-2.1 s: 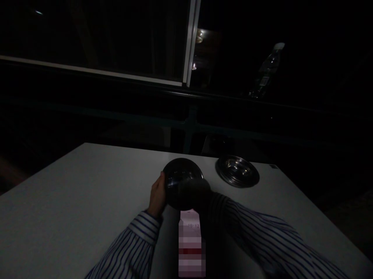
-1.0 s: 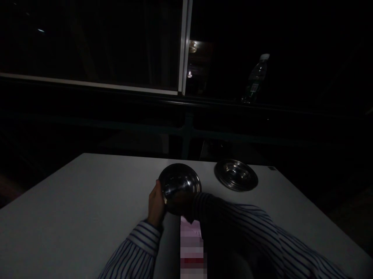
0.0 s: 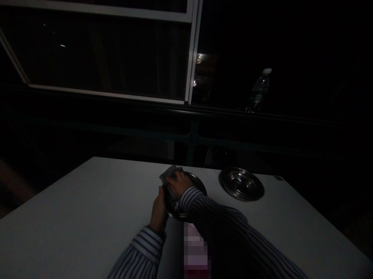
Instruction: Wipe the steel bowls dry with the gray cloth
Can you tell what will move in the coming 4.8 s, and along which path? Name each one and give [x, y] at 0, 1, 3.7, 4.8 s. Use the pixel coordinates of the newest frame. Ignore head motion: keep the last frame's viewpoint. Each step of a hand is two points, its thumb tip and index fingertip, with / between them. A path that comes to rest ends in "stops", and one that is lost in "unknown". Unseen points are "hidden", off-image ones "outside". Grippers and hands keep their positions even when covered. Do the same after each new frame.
steel bowl: hidden [180, 191] [194, 196] [184, 193]
gray cloth: [171, 177] [199, 189] [176, 187] [180, 189]
right hand: [171, 185]/[167, 178] [195, 188]/[194, 183] [178, 181]/[173, 177] [182, 188]/[180, 183]

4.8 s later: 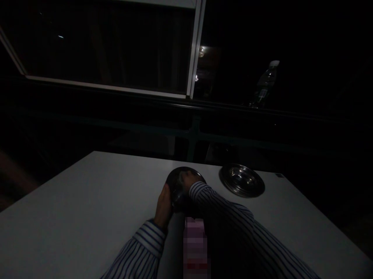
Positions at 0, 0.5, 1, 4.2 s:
left hand: [167, 185]/[172, 182] [165, 184]/[172, 182] [163, 184]/[170, 182] [161, 185]/[165, 187]
right hand: [182, 184]/[180, 179] [183, 194]/[184, 197] [184, 189]/[182, 185] unknown

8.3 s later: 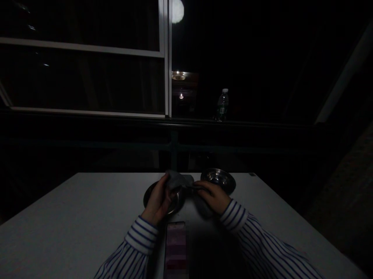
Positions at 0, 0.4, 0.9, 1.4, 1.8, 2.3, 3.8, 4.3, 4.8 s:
steel bowl: [164, 198] [164, 198] [164, 198] [164, 198] [164, 198] [164, 198] [165, 196] [172, 194] [175, 199]
gray cloth: [184, 186] [199, 202] [197, 201] [200, 197] [198, 199] [201, 196] [202, 197] [198, 195] [178, 187]
left hand: [170, 174]/[177, 177] [195, 189]/[186, 181] [195, 193]/[195, 189] unknown
right hand: [198, 191]/[192, 186] [197, 184]/[192, 190] [198, 188]/[194, 197] [217, 183]/[215, 177] [219, 183]/[215, 180] [218, 182]/[216, 183] [208, 195]/[203, 188] [202, 189]/[197, 183] [178, 196]/[175, 181]

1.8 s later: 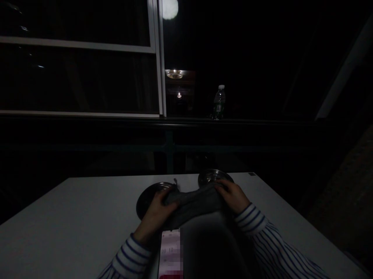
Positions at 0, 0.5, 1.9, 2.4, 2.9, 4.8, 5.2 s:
steel bowl: [157, 201] [157, 201] [160, 201] [166, 200] [168, 206] hidden [171, 204]
gray cloth: [194, 204] [197, 202] [199, 201] [195, 200] [172, 193] [171, 213] [167, 200]
left hand: [177, 201]/[174, 188] [184, 190]/[189, 196] [171, 220]/[174, 215] [165, 192]/[168, 195] [168, 189]/[172, 189] unknown
right hand: [216, 186]/[212, 182] [215, 186]/[213, 186] [206, 199]/[200, 191] [199, 192]/[194, 186] [172, 202]/[169, 186] [168, 230]/[160, 218] [168, 209]/[163, 191]

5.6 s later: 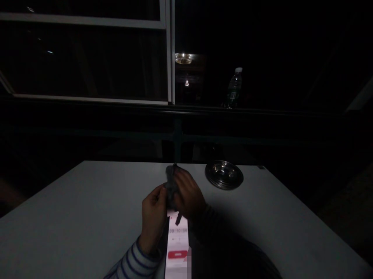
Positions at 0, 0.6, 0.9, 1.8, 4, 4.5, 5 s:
steel bowl: [176, 192] [173, 195] [173, 195] [169, 199] [173, 189] [170, 195] [176, 195]
gray cloth: [172, 186] [175, 185] [182, 183] [184, 181] [168, 194] [183, 192] hidden
left hand: [170, 187]/[173, 185] [166, 188]/[170, 185] [163, 187]/[166, 187] [155, 184]/[157, 186] [156, 186]/[161, 189] [154, 190]/[158, 190] [152, 188]/[159, 188]
right hand: [176, 193]/[171, 177] [177, 188]/[175, 173] [181, 183]/[177, 172] [186, 186]/[181, 172] [171, 213]/[166, 194] [174, 207]/[172, 187] unknown

